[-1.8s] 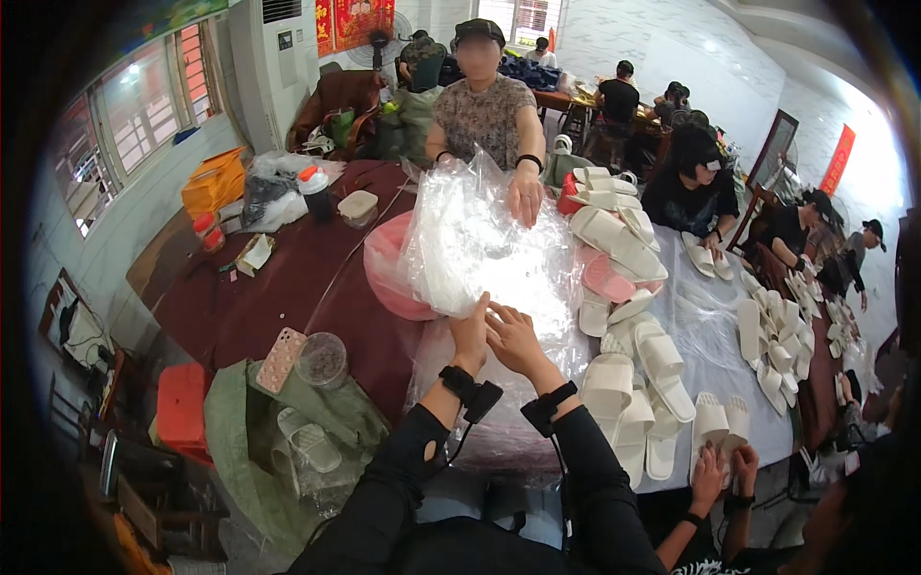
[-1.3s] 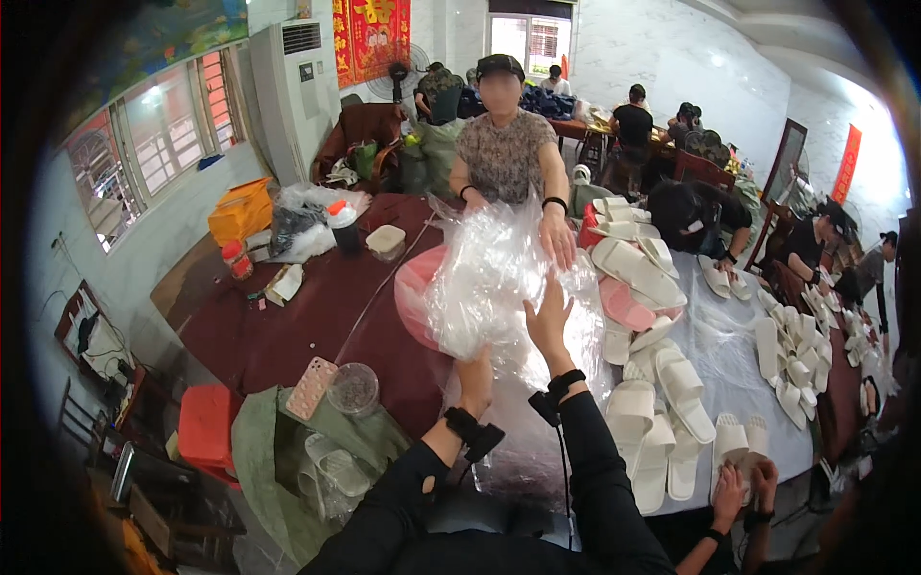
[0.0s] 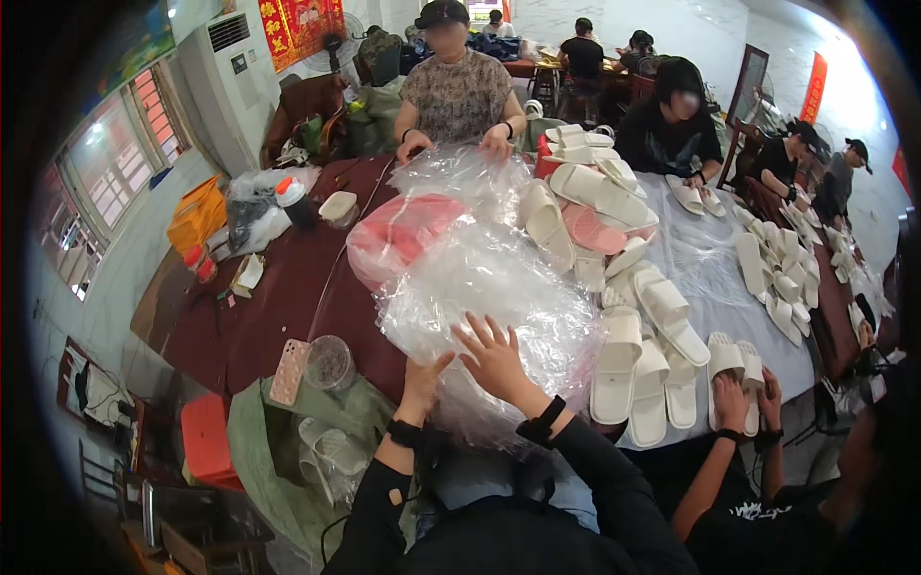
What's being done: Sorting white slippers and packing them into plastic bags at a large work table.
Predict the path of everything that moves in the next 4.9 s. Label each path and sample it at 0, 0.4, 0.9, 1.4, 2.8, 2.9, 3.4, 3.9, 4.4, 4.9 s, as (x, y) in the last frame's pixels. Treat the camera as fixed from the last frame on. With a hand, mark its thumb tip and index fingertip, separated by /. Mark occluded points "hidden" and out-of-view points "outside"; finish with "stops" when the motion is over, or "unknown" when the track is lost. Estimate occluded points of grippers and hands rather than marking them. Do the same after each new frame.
stack of clear plastic bags: (486, 316) (463, 307) (528, 368) (522, 353) (504, 344) stops
translucent bag with pink contents: (400, 239) (400, 239) (400, 239) (400, 239) (410, 224) (413, 221) (428, 211) (427, 229) (413, 240) (413, 240)
left hand: (448, 350)/(436, 334) (402, 320)/(402, 306) (461, 341)/(468, 326) (487, 310)/(481, 308) (433, 258)/(445, 261) (433, 257)/(444, 259) (401, 232)/(405, 229) (410, 257)/(419, 257) (492, 385)/(487, 348) (510, 404)/(503, 367)
right hand: (464, 358)/(458, 328) (503, 343)/(541, 282) (608, 366)/(625, 332) (593, 359)/(609, 339) (471, 317)/(473, 291) (470, 317)/(471, 292) (451, 306)/(454, 286) (442, 300)/(446, 286) (531, 334)/(538, 311) (655, 301)/(652, 299)

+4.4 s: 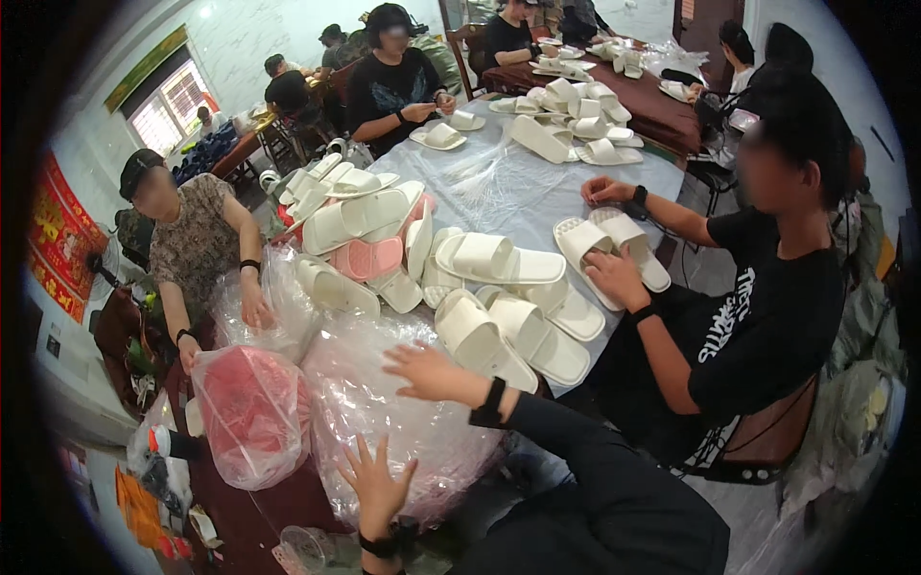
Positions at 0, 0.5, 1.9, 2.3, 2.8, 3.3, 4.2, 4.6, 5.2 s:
pair of white slippers: (489, 295) (489, 295) (496, 350) (489, 431) (411, 412) (390, 428) (511, 467) (521, 460) (513, 402)
left hand: (412, 460)/(382, 435) (441, 457)/(408, 435) (370, 435)/(369, 424) (372, 441)/(367, 424) (375, 461)/(382, 448) (422, 504)/(424, 500) (433, 420)/(406, 392) (422, 416)/(408, 390) (457, 430)/(431, 404)
right hand: (401, 392)/(388, 367) (474, 262)/(472, 261) (504, 355)/(498, 304) (495, 439)/(469, 397) (418, 416)/(400, 365) (386, 419)/(362, 392) (530, 473)/(494, 435) (529, 473)/(495, 446) (505, 421)/(496, 379)

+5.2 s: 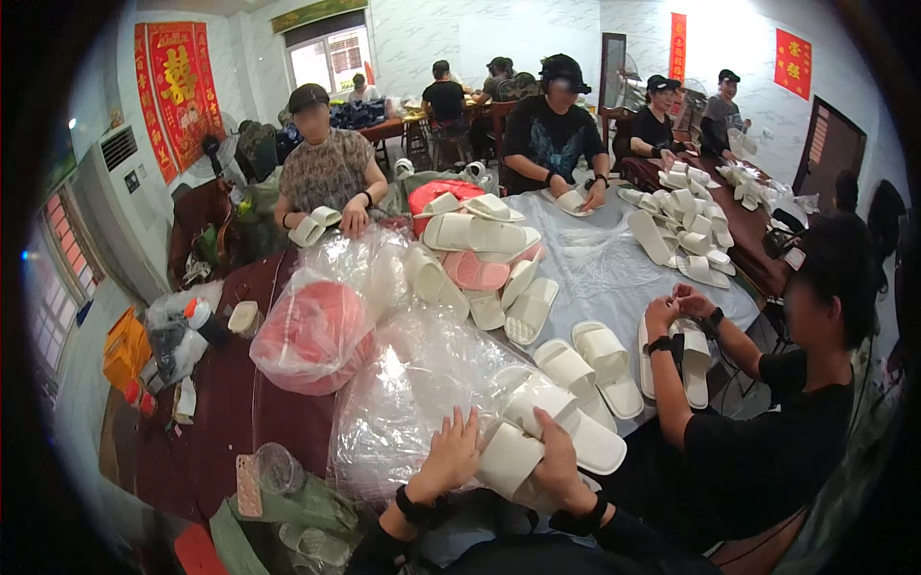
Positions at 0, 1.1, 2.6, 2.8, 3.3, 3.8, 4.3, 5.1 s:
pair of white slippers: (540, 438) (522, 431) (483, 430) (486, 429) (482, 415) (473, 418) (472, 429) (464, 430)
clear plastic bag: (453, 402) (465, 398) (454, 383) (456, 381) (458, 388) (459, 393) (447, 402) (443, 404)
left hand: (482, 440)/(471, 410) (451, 442)/(427, 401) (465, 439)/(452, 388) (470, 448)/(458, 395) (440, 451)/(420, 426) (440, 458)/(438, 443) (473, 464)/(446, 436) (432, 446)/(423, 434)
right hand: (527, 449)/(539, 410) (512, 443)/(512, 410) (471, 449)/(459, 411) (467, 444)/(458, 411) (477, 422)/(481, 391) (465, 421)/(481, 386) (470, 411)/(498, 381) (456, 422)/(477, 390)

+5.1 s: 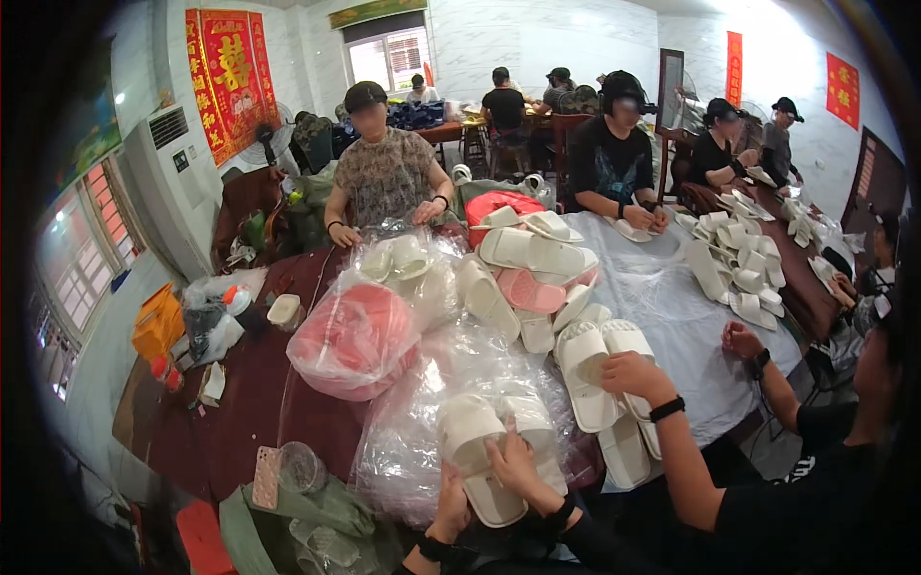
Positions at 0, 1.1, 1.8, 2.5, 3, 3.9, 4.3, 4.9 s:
pair of white slippers: (499, 453) (502, 445) (498, 433) (506, 415) (550, 417) (348, 541) (374, 546) (295, 543)
clear plastic bag: (482, 424) (501, 423) (491, 420) (505, 418) (550, 417) (361, 543) (382, 548) (301, 546)
green woven sack: (305, 529) (305, 529) (305, 529) (305, 529) (305, 529) (305, 529) (305, 529) (316, 554)
left hand: (464, 466)/(456, 451) (458, 465)/(443, 437) (473, 484)/(435, 446) (451, 448)/(434, 424) (443, 384)/(459, 388) outside/(457, 569) (294, 574)/(252, 558) (244, 565)/outside
right hand: (493, 444)/(519, 414) (511, 494)/(504, 467) (511, 504)/(508, 457) (557, 456)/(557, 428) (635, 418)/(649, 413) (496, 555)/(460, 542) (435, 540)/(417, 539) (332, 553)/(316, 535)

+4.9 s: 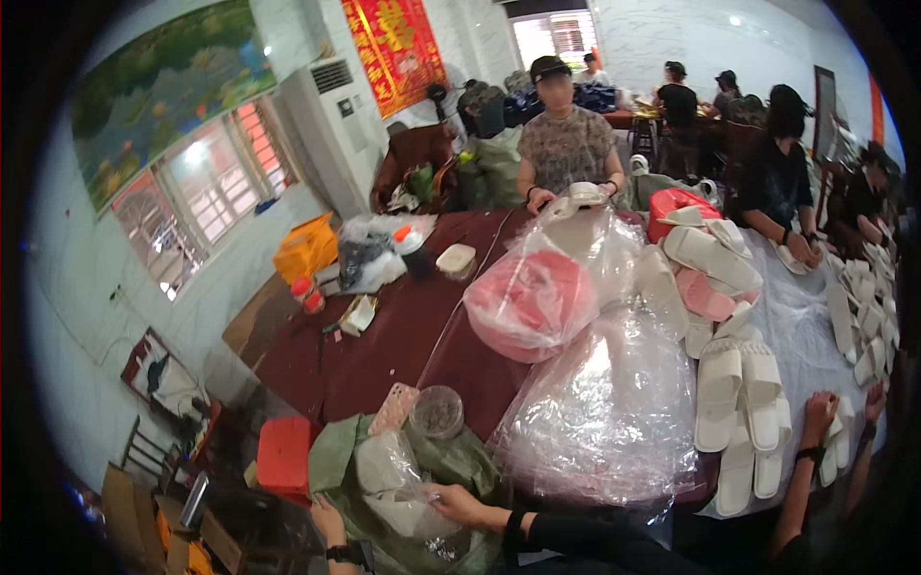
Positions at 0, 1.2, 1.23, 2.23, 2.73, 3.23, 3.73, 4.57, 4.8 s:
pair of white slippers: (738, 391) (738, 391) (738, 391) (738, 391) (738, 391) (739, 390) (744, 382) (601, 510) (600, 513)
green woven sack: (403, 496) (515, 482) stops
left hand: (321, 487)/(329, 500) (572, 471)/(574, 441) (574, 472)/(576, 442) (575, 476)/(577, 442) (584, 473)/(586, 443) (578, 469)/(584, 443) (583, 473)/(587, 444) (559, 429)/(571, 411) (588, 438)/(594, 425)
right hand: (430, 500)/(422, 479) (591, 462)/(607, 438) (593, 463)/(608, 439) (664, 448)/(677, 421) (695, 409)/(705, 394) (705, 397)/(715, 387) (725, 399)/(731, 393) (633, 544)/(614, 514) (639, 548)/(616, 521)

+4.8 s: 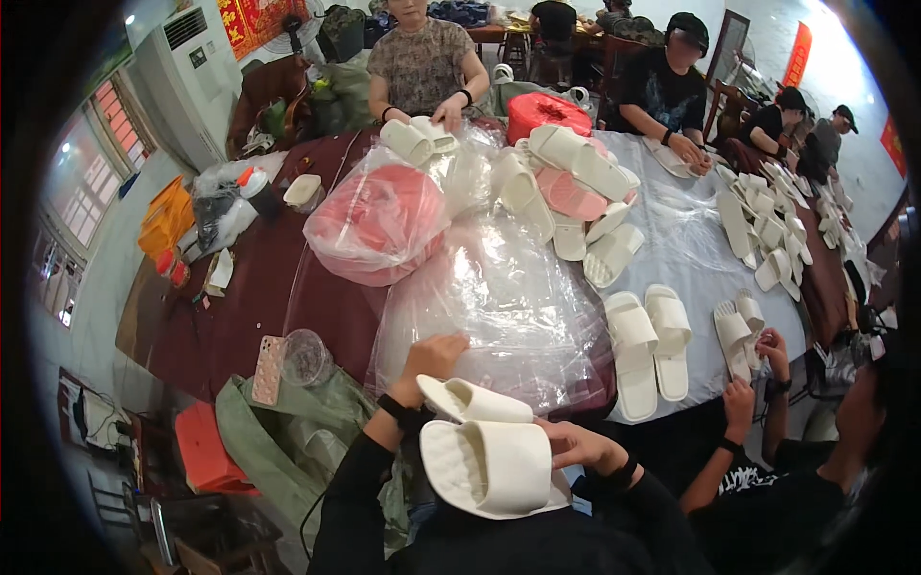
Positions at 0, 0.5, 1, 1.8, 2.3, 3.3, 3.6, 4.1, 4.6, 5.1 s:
pair of white slippers: (486, 446) (516, 436) (514, 409) (552, 352) (518, 333) (515, 314) (499, 319) (492, 326) (497, 310) (500, 315)
clear plastic bag: hidden hidden (485, 320) (531, 316) (510, 321) (514, 310) (492, 314) (493, 319) (492, 312) (498, 318)
left hand: (461, 359)/(464, 344) (473, 364)/(473, 341) (463, 336)/(467, 330) (518, 394)/(534, 384) (470, 369)/(438, 343) (490, 404)/(480, 361) (424, 392)/(450, 399) (461, 379)/(466, 373) (475, 377)/(483, 372) (468, 372)/(478, 384)
right hand: (546, 473)/(512, 446) (562, 469)/(536, 440) (546, 447)/(534, 415) (535, 388)/(546, 369) (507, 363)/(517, 344) (491, 343)/(508, 318) (474, 349)/(487, 319) (499, 396)/(506, 362) (537, 369)/(536, 342) (526, 409)/(538, 358)

